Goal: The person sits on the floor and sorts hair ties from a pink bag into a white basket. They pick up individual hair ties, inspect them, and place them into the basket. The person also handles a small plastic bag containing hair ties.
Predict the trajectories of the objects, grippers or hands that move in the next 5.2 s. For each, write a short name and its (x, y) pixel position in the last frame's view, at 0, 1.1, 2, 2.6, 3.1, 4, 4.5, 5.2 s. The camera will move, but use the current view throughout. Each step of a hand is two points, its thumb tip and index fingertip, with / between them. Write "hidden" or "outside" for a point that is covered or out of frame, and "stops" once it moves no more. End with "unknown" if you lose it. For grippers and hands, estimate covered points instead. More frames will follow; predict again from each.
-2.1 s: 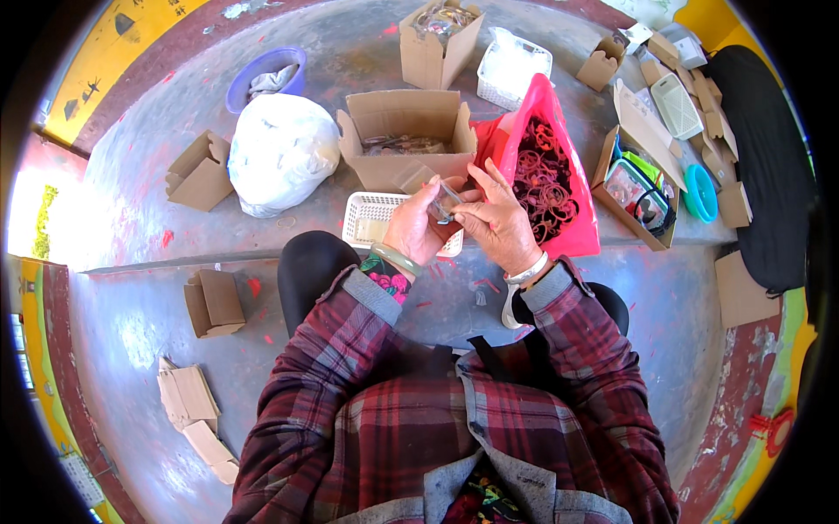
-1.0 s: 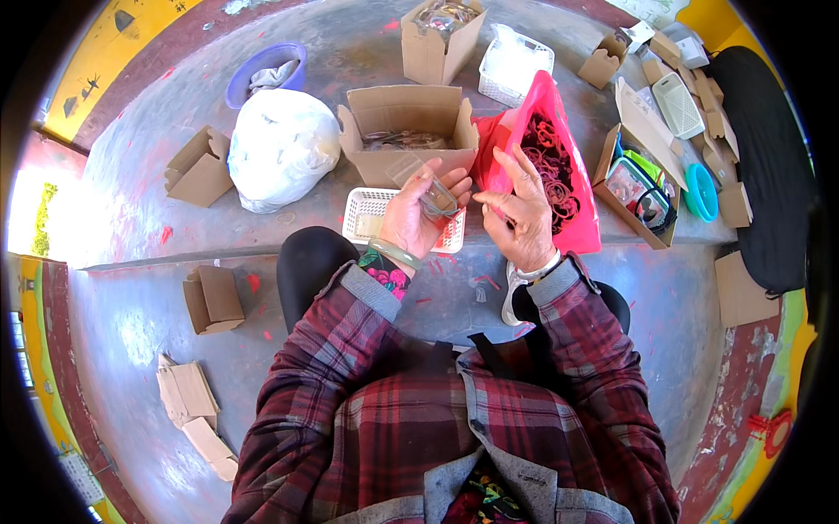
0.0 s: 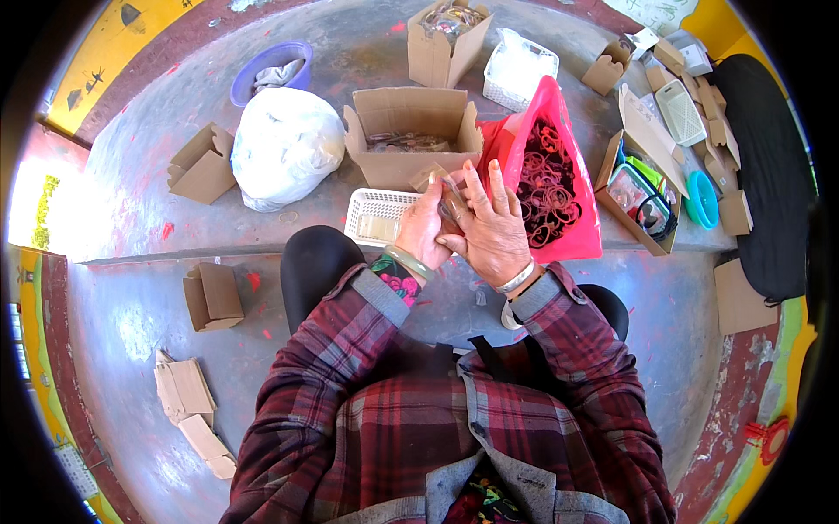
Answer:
small clear plastic bag with hair ties: (444, 195) (422, 180) (496, 221) (481, 205) (484, 211) (495, 220) (490, 226) (488, 228)
left hand: (429, 175)/(464, 173) (403, 168)/(426, 156) (492, 233)/(491, 212) (483, 213)/(491, 208) (486, 217)/(495, 210) (491, 227)/(499, 213) (484, 214)/(495, 216) (482, 216)/(494, 219)
right hand: (443, 239)/(449, 183) (470, 207)/(483, 184) (509, 231)/(507, 213) (502, 207)/(499, 188) (503, 202)/(502, 193) (505, 226)/(503, 219) (508, 217)/(505, 208) (506, 225)/(503, 218)

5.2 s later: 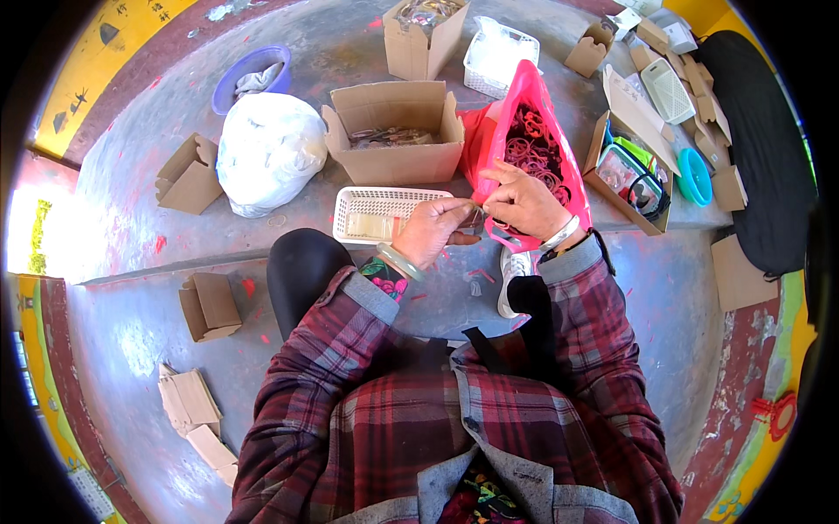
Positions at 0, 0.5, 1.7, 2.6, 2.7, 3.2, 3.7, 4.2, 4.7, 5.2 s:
small clear plastic bag with hair ties: (473, 217) (470, 215) (467, 212) (466, 208) (464, 205) (469, 214) (462, 200) (454, 190) (477, 183) (478, 182)
left hand: (467, 206)/(479, 208) (462, 201)/(475, 203) (459, 197)/(474, 200) (456, 197)/(471, 196) (453, 193)/(468, 192) (463, 201)/(474, 202) (450, 190)/(465, 189) (439, 182)/(454, 180) (439, 177)/(459, 184) (467, 203)/(472, 205)
right hand: (492, 213)/(488, 206) (497, 216)/(486, 206) (491, 212)/(481, 199) (484, 214)/(477, 202) (487, 207)/(481, 194) (489, 218)/(486, 209) (475, 203)/(476, 198) (465, 187)/(459, 175) (495, 166)/(487, 167) (494, 166)/(489, 168)

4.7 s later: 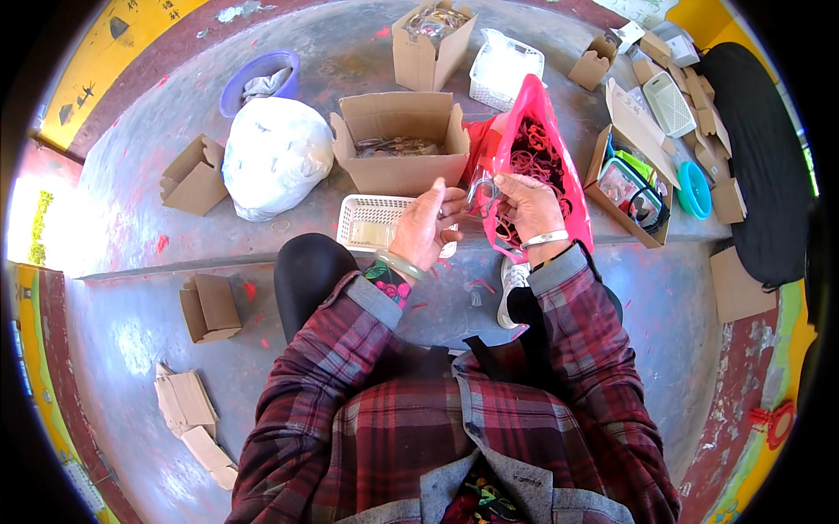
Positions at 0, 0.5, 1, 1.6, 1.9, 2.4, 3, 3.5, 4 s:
small clear plastic bag with hair ties: (481, 194) (482, 193) (481, 195) (470, 208) (468, 210) (467, 215) (461, 213) (449, 223) (456, 226)
left hand: (445, 187)/(464, 195) (471, 214)/(476, 216) (465, 209)/(473, 217) (462, 200)/(471, 195) (452, 195)/(463, 194) (449, 196)/(459, 191) (444, 195)/(454, 192) (448, 200)/(461, 196) (455, 205)/(467, 200)
right hand: (499, 178)/(491, 179) (498, 178)/(493, 180) (499, 177)/(495, 178) (475, 197)/(472, 193) (474, 198)/(472, 197) (477, 200)/(474, 199) (479, 197)/(477, 195) (455, 221)/(460, 186) (471, 209)/(469, 201)

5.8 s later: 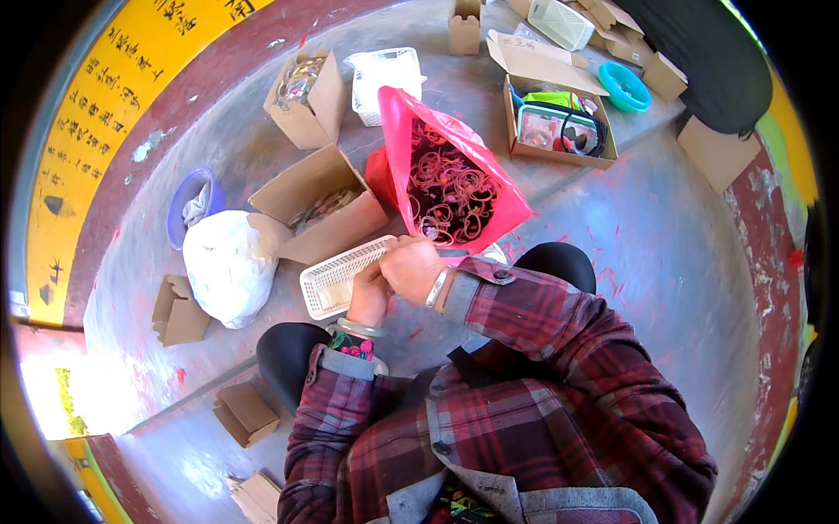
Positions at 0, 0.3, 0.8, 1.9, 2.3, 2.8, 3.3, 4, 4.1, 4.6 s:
left hand: (391, 273)/(398, 261) (384, 265)/(391, 254) (374, 263)/(385, 249) (392, 273)/(398, 264) (391, 266)/(398, 258) (386, 252)/(395, 246) (388, 261)/(398, 253) (390, 258)/(392, 247) (388, 255)/(391, 246) (389, 262)/(388, 241)
right hand: (393, 271)/(396, 267) (386, 273)/(391, 270) (385, 272)/(388, 268) (394, 272)/(396, 264) (392, 260)/(396, 258) (394, 241)/(392, 238) (393, 251)/(395, 247) (391, 252)/(394, 249) (389, 248)/(393, 246) (390, 253)/(399, 253)

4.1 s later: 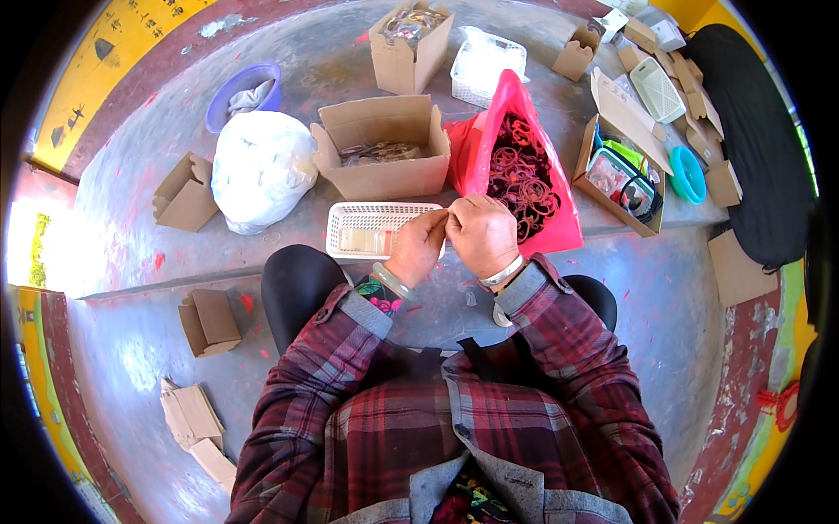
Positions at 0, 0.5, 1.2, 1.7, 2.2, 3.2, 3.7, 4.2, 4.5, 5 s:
small clear plastic bag with hair ties: hidden hidden (449, 222) (449, 223) (450, 224) (432, 237) (435, 236) (444, 237) (440, 229) (448, 232)
left hand: (446, 223)/(451, 215) (441, 230)/(449, 210) (444, 220)/(447, 212) (444, 229)/(448, 209) (442, 219)/(453, 213) (420, 207)/(438, 209) (418, 210)/(436, 211) (431, 210)/(449, 213) (423, 204)/(441, 200) (431, 207)/(447, 204)
right hand: (456, 216)/(460, 217) (450, 222)/(458, 225) (456, 216)/(456, 214) (453, 217)/(460, 218) (463, 214)/(461, 213) (610, 323)/(607, 325) (609, 332)/(607, 325) (631, 284)/(625, 277) (503, 216)/(498, 203) (458, 216)/(455, 215)

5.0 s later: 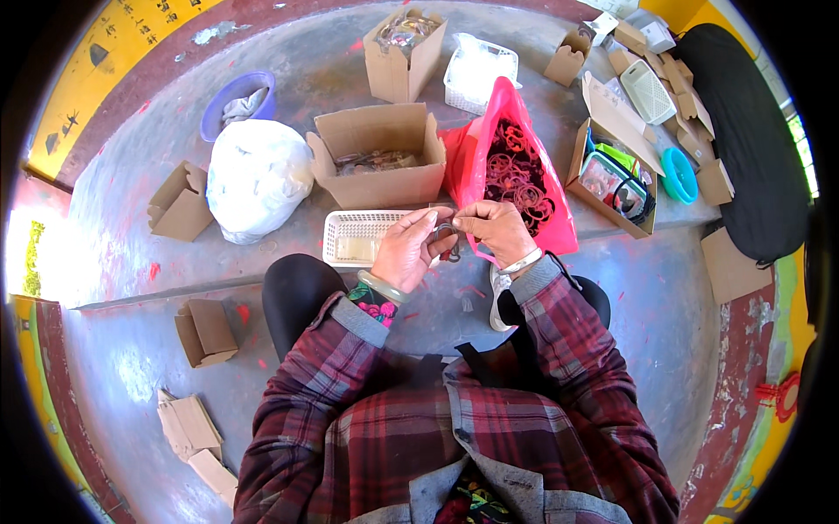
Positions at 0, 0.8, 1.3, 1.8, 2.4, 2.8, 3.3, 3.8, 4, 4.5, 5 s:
right hand: (456, 222)/(453, 222) (460, 225)/(455, 219) (463, 227)/(454, 219) (465, 229)/(454, 224) (462, 216)/(456, 204) (451, 222)/(450, 220) (460, 217)/(456, 219) (459, 220)/(457, 224) (457, 220)/(455, 225) (474, 201)/(464, 212) (460, 219)/(458, 223)

